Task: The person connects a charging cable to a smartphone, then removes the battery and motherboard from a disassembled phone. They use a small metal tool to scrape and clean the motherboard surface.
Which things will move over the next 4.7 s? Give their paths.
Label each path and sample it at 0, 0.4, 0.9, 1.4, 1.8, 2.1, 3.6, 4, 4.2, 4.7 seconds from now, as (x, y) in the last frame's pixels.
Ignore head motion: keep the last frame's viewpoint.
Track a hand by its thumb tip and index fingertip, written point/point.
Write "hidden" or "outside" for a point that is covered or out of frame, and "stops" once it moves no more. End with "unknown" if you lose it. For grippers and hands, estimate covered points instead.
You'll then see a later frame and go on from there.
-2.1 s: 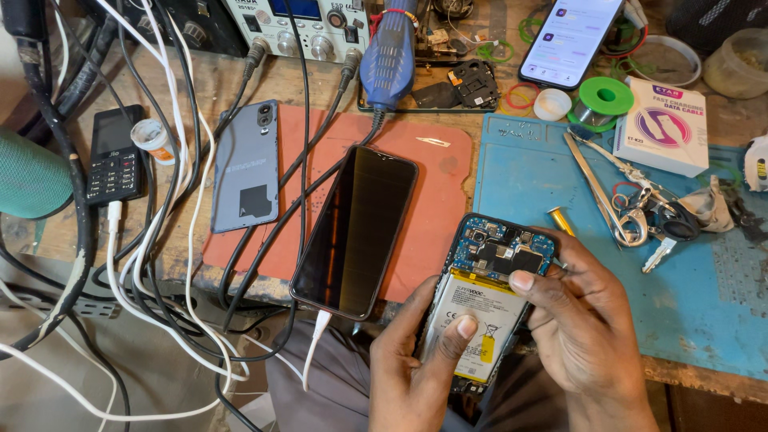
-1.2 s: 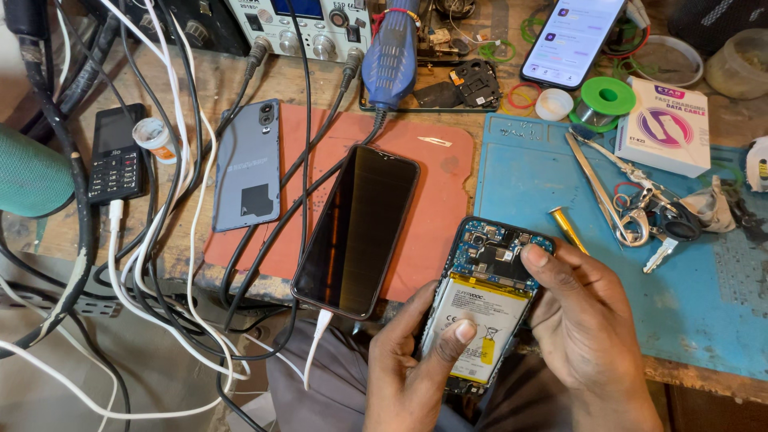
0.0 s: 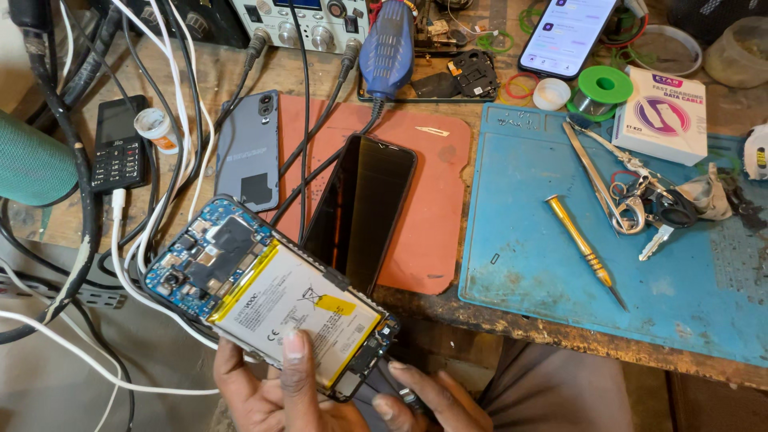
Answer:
disassembled phone frame: (274, 300) (356, 335) (445, 344) (422, 349) (404, 341) (430, 354) (478, 377) (464, 375) (480, 388) (481, 397)
yellow-edged phone battery: (298, 314) (374, 360) (461, 372) (453, 373) (468, 375) (658, 288) (649, 268) stops
blue phone motherboard: (210, 258) (314, 280) (418, 303) (391, 316) (384, 300) (387, 299) (472, 331) (452, 322) (468, 336) (481, 344)
black charging cable: (409, 397) (388, 393) (362, 389) stops
left hand: (300, 338)/(240, 318) (370, 375)/(313, 319) (474, 407)/(432, 301) (428, 359)/(430, 292) (388, 364)/(409, 285) (352, 359)/(426, 292) (446, 376)/(459, 333) (463, 380)/(464, 325) (485, 404)/(474, 328) (485, 427)/(468, 330)
right hand: (394, 398)/(404, 373) (469, 412)/(486, 363) (505, 362)/(512, 340) (506, 364)/(520, 353) (521, 397)/(548, 362) (666, 296)/(720, 282) (504, 398)/(516, 357) outside/(487, 416) (536, 377)/(569, 325) (512, 389)/(559, 332)

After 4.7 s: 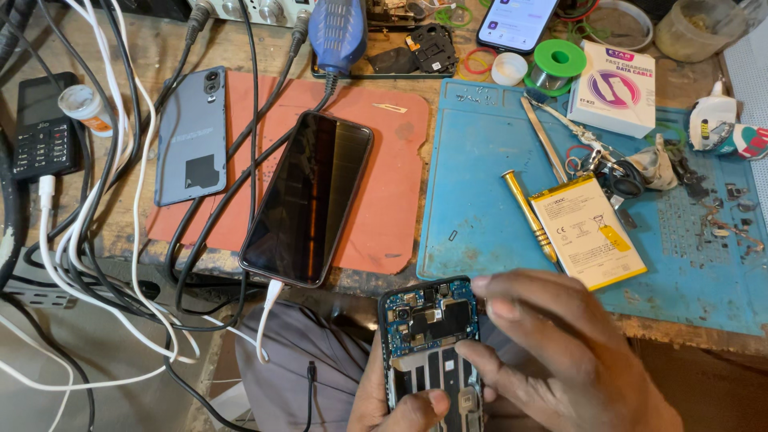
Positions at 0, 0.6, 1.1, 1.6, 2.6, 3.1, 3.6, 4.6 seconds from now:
disassembled phone frame: (434, 370) (434, 370) (427, 374) (431, 391) (431, 350) (449, 213) (632, 124) (631, 104)
blue phone motherboard: (430, 317) (436, 324) (426, 325) (432, 340) (585, 287) (579, 242) (688, 226) (646, 230)
left hand: (436, 398)/(423, 305) (439, 393)/(424, 306) (437, 360)/(439, 313) (442, 376)/(449, 338) (418, 322)/(415, 278) (415, 145)/(435, 118) (655, 1)/(568, 35) (603, 241)/(600, 188)
right hand: (458, 358)/(491, 296) (455, 344)/(488, 300) (457, 359)/(486, 330) (457, 385)/(488, 296) (597, 310)/(618, 277) (622, 271)/(637, 242) (704, 272)/(720, 237) (687, 275)/(672, 249)

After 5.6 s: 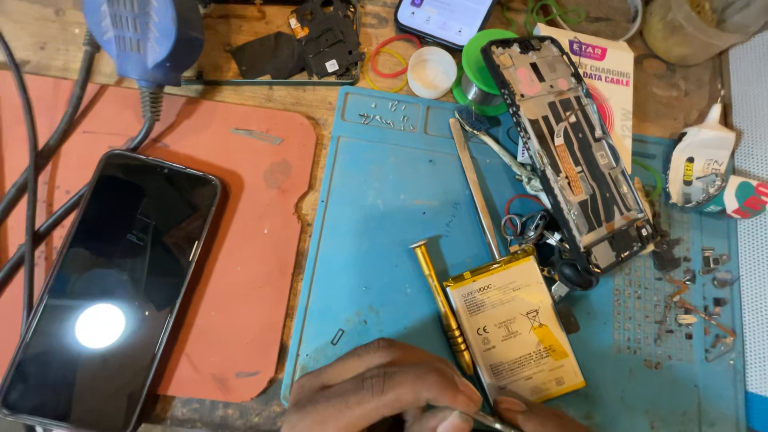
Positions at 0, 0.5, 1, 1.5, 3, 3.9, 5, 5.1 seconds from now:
blue phone motherboard: (492, 422) (467, 276) (376, 329) (373, 338) (394, 357) (370, 340) (286, 369) (283, 367)
left hand: (465, 409)/(457, 390) (383, 425)/(324, 268) (306, 380)/(290, 277) (329, 394)/(305, 284) (349, 396)/(333, 334) (391, 412)/(313, 279) (327, 419)/(195, 295) (327, 421)/(188, 301)
right hand: (495, 411)/(479, 399) (495, 360)/(506, 329) (424, 367)/(464, 284) (400, 389)/(453, 293) (441, 363)/(449, 319) (414, 370)/(442, 327) (260, 135)/(251, 90) (270, 128)/(262, 90)

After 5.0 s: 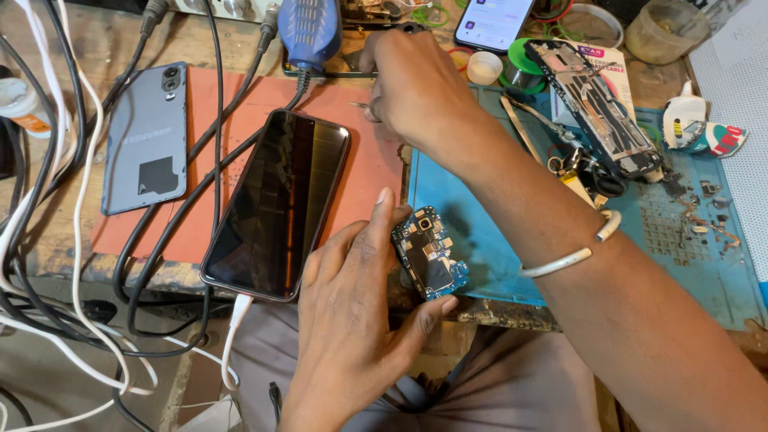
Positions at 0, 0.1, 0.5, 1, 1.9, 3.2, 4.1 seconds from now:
blue phone motherboard: (428, 253) (427, 251) (429, 255) (425, 263) (423, 260) (382, 288) (381, 292)
small metal scalpel blade: (362, 106) (362, 106) (358, 103) (502, 236) (496, 253) (416, 256) (414, 271)
left hand: (449, 304)/(376, 188) (448, 306)/(372, 191) (455, 307)/(379, 202) (476, 294)/(386, 209) (443, 286)/(406, 220) (412, 309)/(328, 255) (397, 320)/(345, 269)
right hand: (374, 104)/(372, 68) (377, 102)/(374, 71) (365, 113)/(372, 99) (511, 250)/(516, 231) (512, 268)/(518, 244) (431, 263)/(430, 247) (431, 275)/(433, 262)

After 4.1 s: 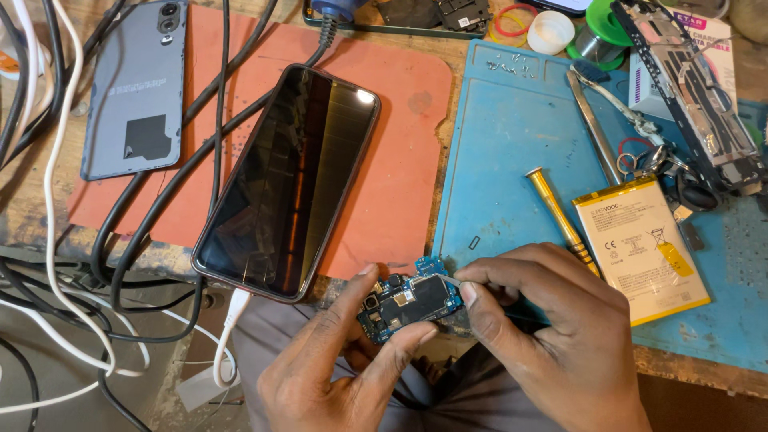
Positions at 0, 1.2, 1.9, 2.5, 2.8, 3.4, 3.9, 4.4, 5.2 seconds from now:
small metal scalpel blade: (450, 280) (453, 281) (460, 286) (454, 285) (454, 284) (458, 283) (454, 282) (423, 317) (460, 289)
right hand: (470, 288)/(474, 271) (470, 292)/(471, 276) (481, 293)/(483, 276) (476, 293)/(478, 275) (473, 296)/(470, 275) (475, 298)/(477, 275) (475, 288)/(476, 270) (441, 327)/(439, 300) (484, 300)/(486, 282)

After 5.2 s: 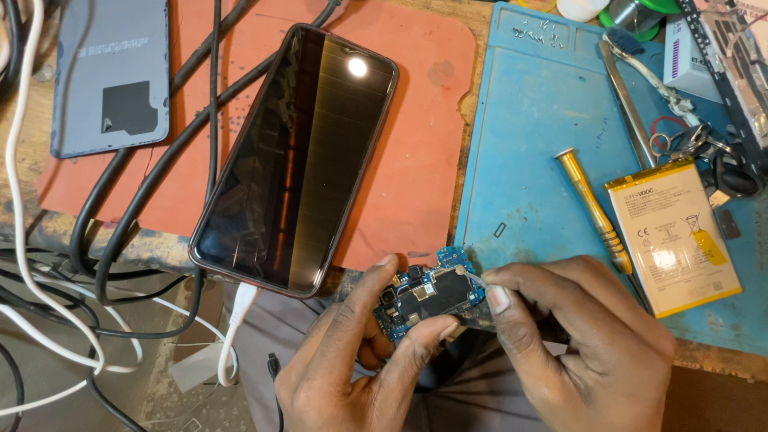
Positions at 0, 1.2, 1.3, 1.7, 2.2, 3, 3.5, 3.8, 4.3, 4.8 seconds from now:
blue phone motherboard: (430, 295) (428, 295) (429, 298) (441, 319) (453, 327) (450, 318) (444, 320) (441, 316) (436, 312) (438, 308)
small metal scalpel blade: (475, 277) (503, 261) (512, 243) (522, 237) stops
left hand: (444, 334)/(387, 264) (446, 332)/(384, 262) (447, 332)/(384, 264) (461, 335)/(406, 289) (454, 330)/(428, 309) (446, 343)/(426, 304) (440, 346)/(413, 296) (444, 340)/(407, 289) (443, 330)/(399, 283) (448, 334)/(401, 274)
right hand: (502, 289)/(505, 270) (521, 269)/(530, 254) (524, 259)/(536, 240) (513, 277)/(529, 251) (492, 311)/(507, 291) (487, 294)/(501, 293) (472, 291)/(496, 292) (480, 294)/(492, 293) (470, 298)/(487, 295) (462, 306)/(487, 305)

